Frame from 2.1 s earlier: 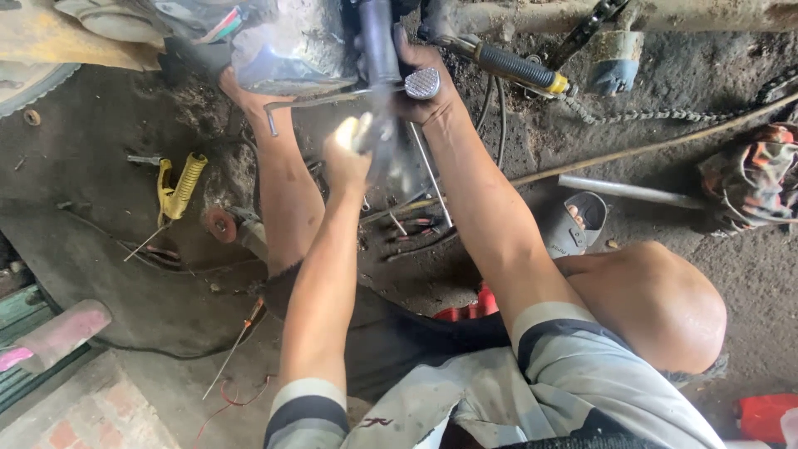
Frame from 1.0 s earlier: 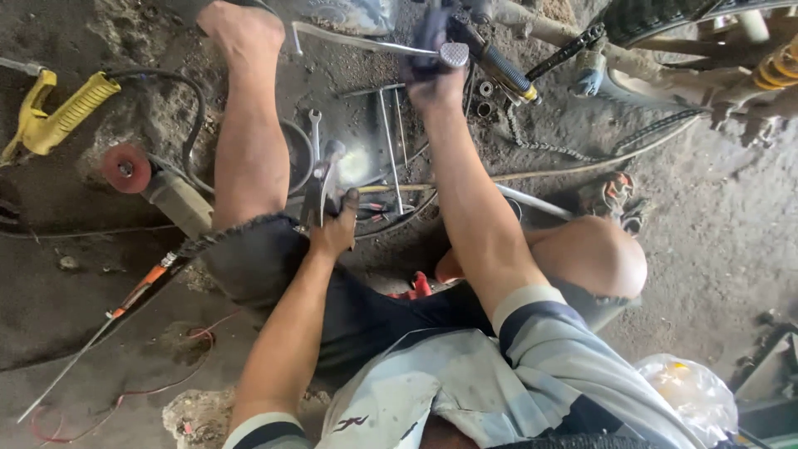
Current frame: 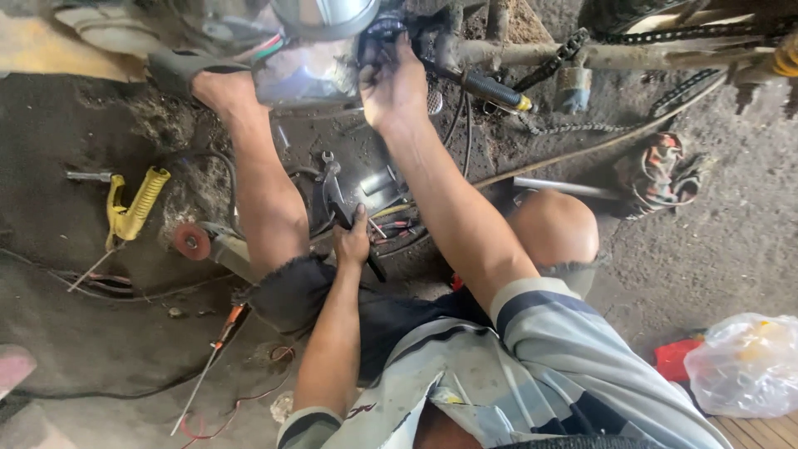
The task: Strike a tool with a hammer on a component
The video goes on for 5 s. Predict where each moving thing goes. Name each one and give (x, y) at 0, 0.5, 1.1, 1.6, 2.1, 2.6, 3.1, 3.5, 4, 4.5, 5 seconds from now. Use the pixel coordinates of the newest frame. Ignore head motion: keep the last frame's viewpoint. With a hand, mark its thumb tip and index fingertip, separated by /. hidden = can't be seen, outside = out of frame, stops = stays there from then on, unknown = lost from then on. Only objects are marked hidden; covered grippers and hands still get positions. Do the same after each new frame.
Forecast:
claw hammer with black handle: (347, 221) (345, 220) (343, 216) (343, 212) (341, 211) (342, 209) (344, 211) (331, 192) (296, 227) (299, 230) (308, 230)
cylindrical steel socket: (378, 183) (378, 183) (378, 183) (378, 183) (378, 183) (378, 183) (378, 183) (378, 183) (359, 132) (376, 173) (392, 79)
left hand: (360, 206)/(353, 225) (363, 205)/(364, 224) (361, 203)/(349, 213) (362, 202)/(337, 222) (361, 202)/(336, 222) (362, 202)/(361, 223) (362, 203)/(360, 224) (351, 191)/(349, 206) (318, 208)/(336, 231) (309, 212)/(330, 232) (328, 210)/(344, 231)
right hand: (401, 38)/(383, 39) (413, 41)/(402, 39) (410, 31)/(388, 39) (414, 35)/(394, 40) (408, 35)/(396, 39) (413, 39)/(398, 36) (401, 36)/(387, 38) (409, 72)/(395, 76) (339, 133)/(374, 147) (380, 179)/(387, 162) (395, 56)/(391, 63)

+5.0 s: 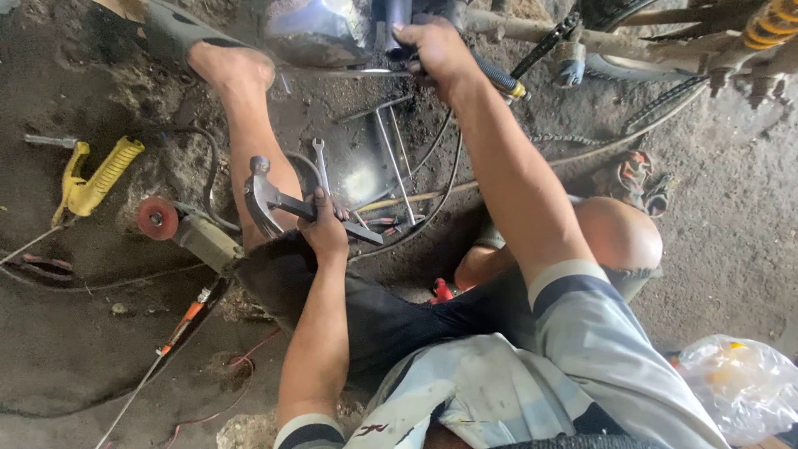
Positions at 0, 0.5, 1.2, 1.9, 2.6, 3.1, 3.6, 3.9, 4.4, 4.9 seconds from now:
claw hammer with black handle: (295, 207) (318, 205) (303, 200) (329, 201) (383, 152) (397, 123) (391, 102) (373, 246) (343, 213) (342, 207)
cylindrical steel socket: (398, 25) (397, 31) (387, 95) (382, 50) (395, 23) (398, 22) (397, 18) (409, 38) (432, 45) (430, 42)
left hand: (318, 187)/(333, 210) (342, 191)/(345, 204) (326, 185)/(342, 210) (352, 195)/(348, 212) (375, 159)/(364, 163) (371, 117)/(369, 122) (375, 110)/(369, 109) (383, 221)/(374, 222) (364, 195)/(356, 218) (365, 194)/(356, 216)
right hand: (396, 25)/(390, 36) (417, 36)/(404, 32) (388, 103)/(392, 86) (387, 56)/(403, 34) (396, 12)/(394, 26) (398, 12)/(405, 21) (399, 9)/(396, 29) (419, 29)/(409, 35) (445, 21)/(437, 11) (439, 20)/(432, 14)

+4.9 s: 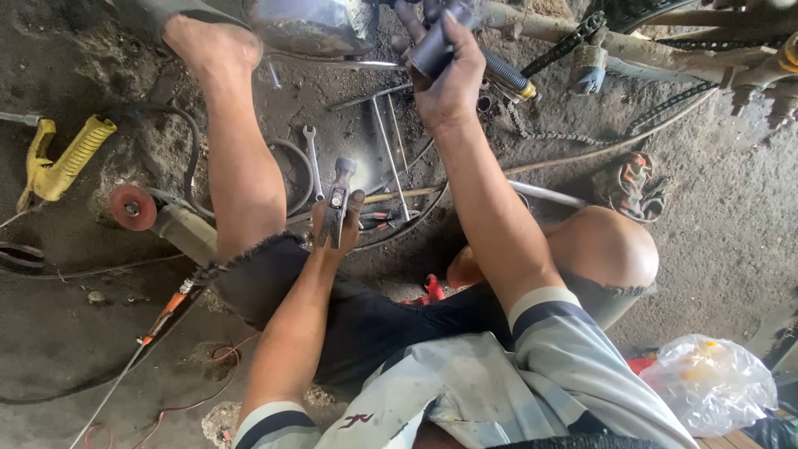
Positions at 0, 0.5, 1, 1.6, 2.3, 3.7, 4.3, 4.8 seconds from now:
claw hammer with black handle: (337, 206) (335, 199) (332, 191) (324, 186) (317, 186) (318, 185) (326, 184) (321, 190)
cylindrical steel socket: (440, 41) (445, 44) (452, 48) (445, 43) (448, 44) (444, 48) (390, 141) (395, 45)
left hand: (361, 193)/(351, 215) (362, 193)/(354, 215) (362, 191)/(354, 212) (352, 184)/(352, 194) (343, 174)/(345, 207) (344, 173)/(346, 210) (344, 172)/(351, 204) (342, 178)/(341, 214)
right hand: (451, 15)/(443, 6) (453, 23)/(446, 0) (461, 32)/(450, 10) (448, 30)/(441, 19) (449, 36)/(436, 9) (441, 37)/(441, 8) (384, 125)/(382, 117) (388, 32)/(380, 43)

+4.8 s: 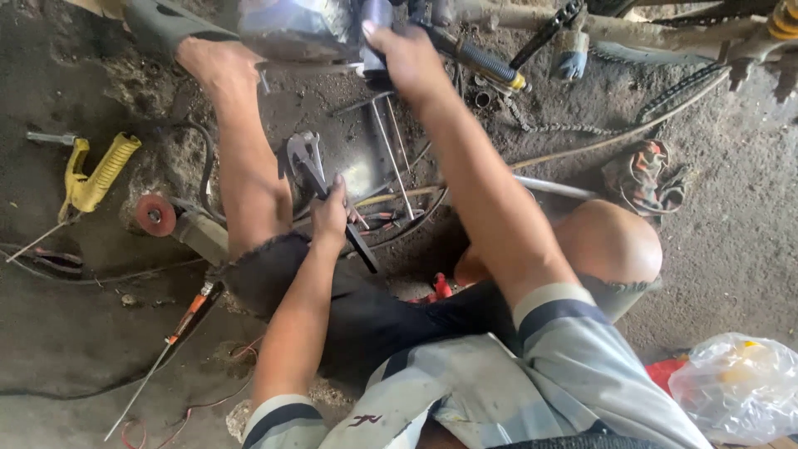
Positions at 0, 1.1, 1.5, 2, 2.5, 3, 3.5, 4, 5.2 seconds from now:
claw hammer with black handle: (320, 187) (382, 90) (388, 99) (324, 227) (321, 206) (335, 207) (378, 127) (389, 104) (368, 152)
cylindrical steel socket: (375, 40) (385, 5) (389, 21) (394, 59) (397, 56) (379, 41) (388, 27) (389, 26) (393, 45)
left hand: (340, 175)/(341, 209) (371, 114)/(362, 101) (371, 105)/(368, 111) (353, 202)/(350, 212) (352, 197)/(347, 210) (356, 192)/(355, 203) (363, 115)/(350, 128) (361, 87)/(353, 112) (361, 130)/(350, 154)
right hand: (366, 28)/(363, 40) outside/(380, 19) outside/(375, 24) (396, 41)/(405, 50) (402, 30)/(396, 35) (380, 14)/(383, 12) (386, 8)/outside (381, 4)/(385, 4) (386, 31)/(385, 29)

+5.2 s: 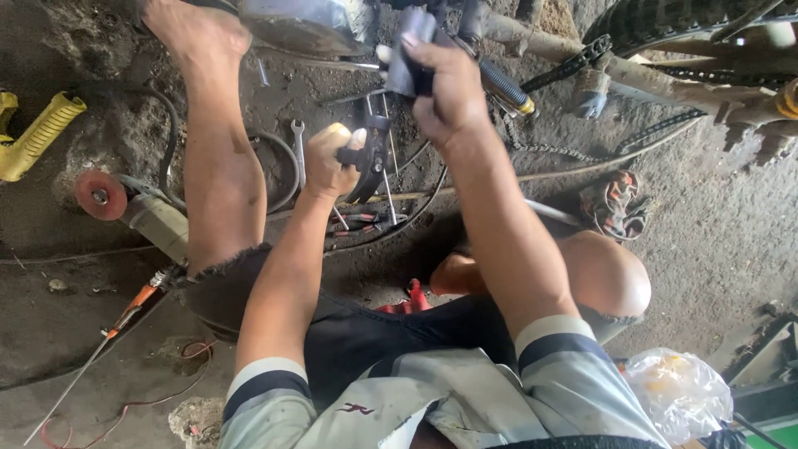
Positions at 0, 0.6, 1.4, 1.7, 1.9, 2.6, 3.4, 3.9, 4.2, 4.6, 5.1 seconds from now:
claw hammer with black handle: (363, 157) (377, 169) (359, 170) (310, 194) (296, 176) (322, 185) (374, 101) (341, 232) (323, 215) (339, 212) (377, 106)
cylindrical steel socket: (409, 52) (403, 23) (426, 100) (429, 52) (425, 57) (388, 40) (395, 22) (403, 42) (409, 43) (400, 34) (400, 25)
left hand: (358, 134)/(342, 156) (373, 139)/(368, 134) (350, 188)/(345, 193) (344, 196)/(341, 228) (327, 185)/(323, 193) (345, 192)/(334, 214) (354, 110)/(347, 116) (347, 205)/(340, 223) (316, 195)/(327, 217) (350, 204)/(331, 215) (359, 102)/(348, 114)
right hand: (405, 37)/(402, 32) outside (412, 107)/(407, 90) (431, 24)/(431, 9) (422, 30)/(424, 15) (398, 32)/(403, 29) (410, 6)/outside (414, 23)/(408, 17) (404, 32)/outside (401, 21)/(396, 19) (403, 4)/(403, 7)

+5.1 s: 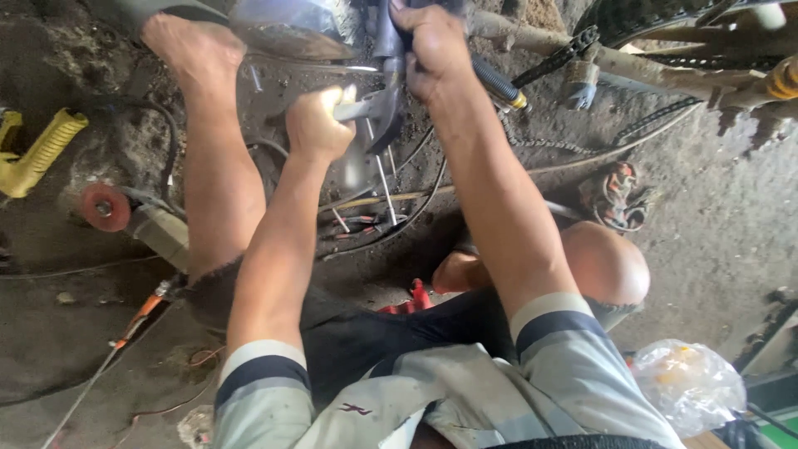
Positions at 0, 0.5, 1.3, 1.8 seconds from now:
claw hammer with black handle: (370, 109) (344, 258) (315, 216) (365, 149)
cylindrical steel socket: (389, 27) (390, 89) (390, 65) (474, 115)
left hand: (353, 106)/(342, 118) (347, 224)/(356, 231) (339, 209)/(331, 228) (395, 149)/(389, 151)
right hand: (391, 7)/(391, 10) (371, 75)/(379, 48) (368, 64)/outside (457, 119)/(465, 102)

